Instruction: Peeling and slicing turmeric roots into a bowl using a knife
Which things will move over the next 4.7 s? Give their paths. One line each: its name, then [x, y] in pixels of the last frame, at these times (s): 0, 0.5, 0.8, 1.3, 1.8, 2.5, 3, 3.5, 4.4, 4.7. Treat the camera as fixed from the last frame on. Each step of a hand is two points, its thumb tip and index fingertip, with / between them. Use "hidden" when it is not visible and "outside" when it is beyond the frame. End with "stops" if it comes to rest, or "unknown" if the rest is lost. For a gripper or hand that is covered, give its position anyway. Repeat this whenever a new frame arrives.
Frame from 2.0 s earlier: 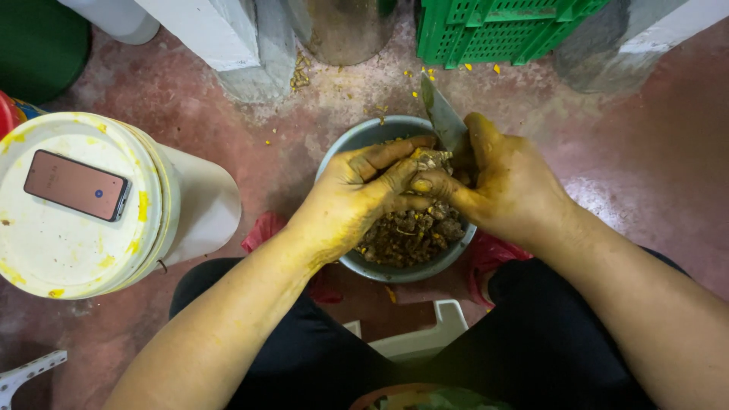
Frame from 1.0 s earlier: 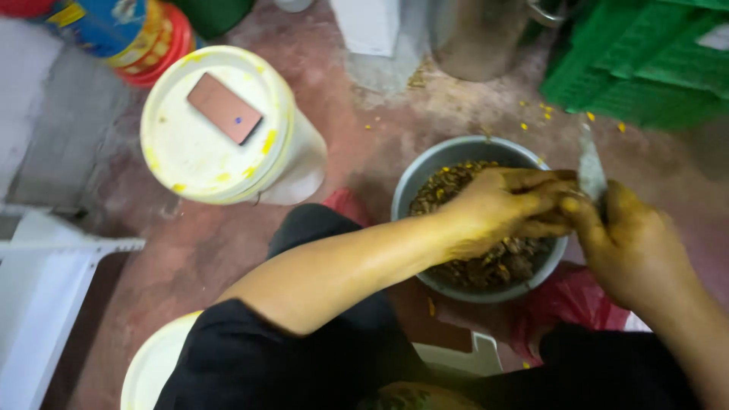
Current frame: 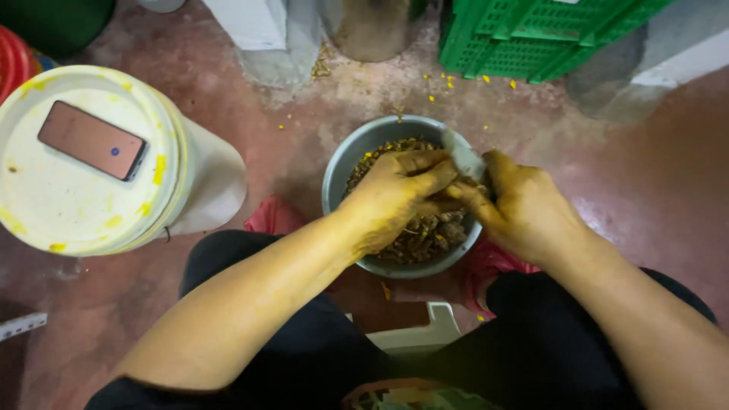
knife with pointed steel blade: [467, 161] [486, 149] [501, 128] [489, 134] [470, 153] [491, 142] [479, 154] [487, 151] [491, 217] [514, 185]
turmeric root: [460, 180] [462, 156] [467, 157] [472, 161] [468, 176] [478, 174] [467, 181] [475, 182] [470, 235] [466, 224]
left hand: [456, 168]/[469, 164] [448, 155]/[460, 134] [457, 163]/[469, 134] [462, 174]/[470, 142] [463, 189]/[471, 167] [470, 187]/[476, 160] [462, 192]/[469, 174] [469, 191]/[481, 170] [477, 220]/[479, 208] [470, 244]/[480, 211]
right hand: [455, 194]/[483, 181] [476, 185]/[503, 162] [466, 184]/[513, 170] [461, 179]/[491, 171] [460, 193]/[476, 196] [467, 192]/[480, 175] [472, 191]/[476, 205] [470, 195]/[471, 181] [482, 234]/[497, 217] [495, 212]/[521, 221]

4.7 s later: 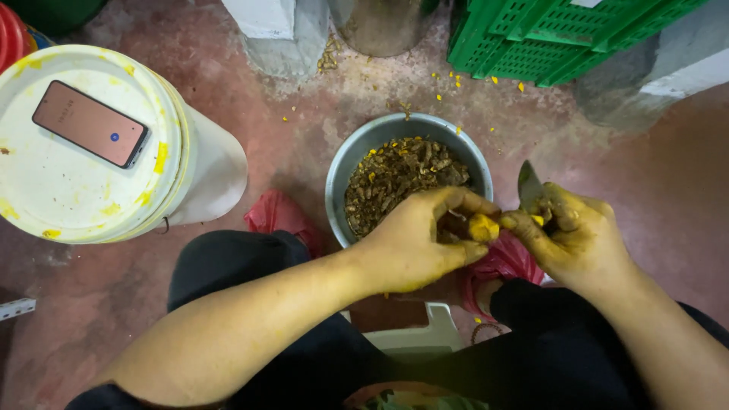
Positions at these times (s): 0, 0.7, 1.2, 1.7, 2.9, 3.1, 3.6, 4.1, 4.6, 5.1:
knife with pointed steel blade: [530, 190] [503, 191] [501, 188] [481, 198] [481, 194] [475, 202] [526, 173] [464, 217] [467, 216] [477, 211]
turmeric root: [482, 229] [468, 212] [476, 206] [475, 220] [476, 218] [471, 226] [488, 204] [470, 192] [471, 198] [478, 193]
left hand: [486, 249]/[497, 216] [472, 224]/[476, 199] [472, 215]/[484, 184] [472, 225]/[483, 212] [471, 225]/[471, 207] [464, 238]/[466, 212] [478, 218]/[489, 179] [464, 198]/[475, 171] [463, 214]/[477, 185] [466, 210]/[480, 173]
right hand: [509, 217]/[535, 227] [515, 233]/[494, 173] [475, 240]/[507, 213] [464, 241]/[489, 225] [471, 236]/[487, 221] [467, 241]/[479, 231] [512, 208]/[521, 205] [482, 236]/[481, 167] [482, 237]/[482, 170] [496, 232]/[494, 162]

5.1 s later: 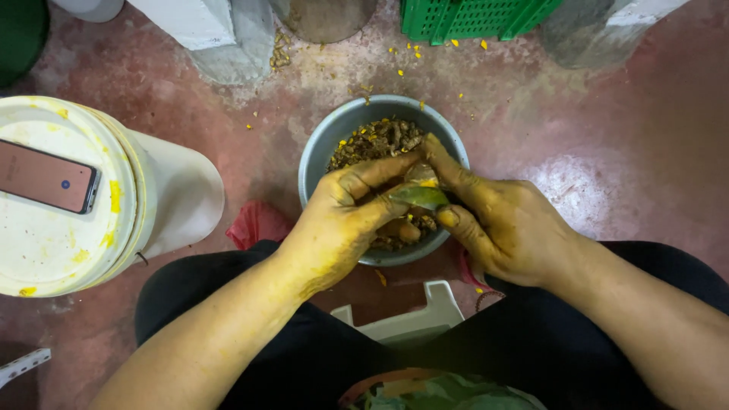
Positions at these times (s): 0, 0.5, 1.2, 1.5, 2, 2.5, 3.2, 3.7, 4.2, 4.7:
knife with pointed steel blade: [423, 197] [418, 208] [434, 178] [416, 197] [410, 201] [418, 185] [414, 195] [431, 152] [425, 178] [423, 192]
turmeric root: [421, 178] [420, 187] [419, 187] [420, 180] [417, 186] [410, 198] [421, 179] [420, 186] [416, 166] [420, 177]
left hand: [411, 198]/[422, 156] [412, 208]/[423, 167] [420, 204]/[424, 150] [420, 214]/[420, 165] [416, 216]/[427, 188] [408, 193]/[417, 151] [409, 198]/[415, 166] [424, 203]/[419, 175] [413, 193]/[419, 154] [413, 201]/[409, 175]
right hand: [446, 215]/[431, 142] [438, 224]/[427, 152] [457, 200]/[442, 137] [436, 215]/[427, 139] [432, 219]/[421, 155] [440, 203]/[431, 134] [432, 216]/[428, 150] [439, 178]/[421, 149] [443, 202]/[437, 129] [439, 211]/[421, 148]

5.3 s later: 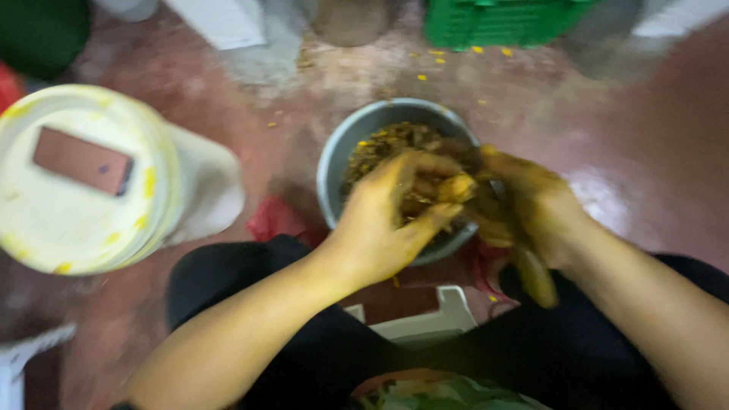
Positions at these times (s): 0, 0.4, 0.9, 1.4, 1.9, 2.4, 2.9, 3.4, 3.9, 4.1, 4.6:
knife with pointed steel blade: [492, 194] [474, 161] [455, 175] [437, 201] [433, 197] [455, 149] [437, 177] [438, 174] [463, 134] [448, 159] [429, 167]
turmeric root: [456, 189] [452, 163] [432, 178] [444, 177] [436, 175] [444, 171] [429, 157] [435, 154] [441, 148] [430, 147] [434, 157]
left hand: [458, 205]/[456, 177] [453, 169]/[450, 157] [440, 187]/[452, 158] [436, 185]/[447, 148] [429, 186]/[439, 155] [444, 185]/[451, 151] [425, 171]/[429, 136] [429, 173]/[435, 132] [446, 155]/[444, 134] [427, 147]/[432, 130] [426, 170]/[436, 154]
right hand: [485, 164]/[462, 162] [482, 167]/[449, 161] [470, 199]/[459, 142] [455, 223]/[456, 142] [449, 218]/[449, 152] [462, 174]/[448, 136] [453, 202]/[462, 122] [452, 198]/[449, 131] [467, 134]/[437, 150] [452, 172]/[458, 112] [443, 191]/[441, 126]

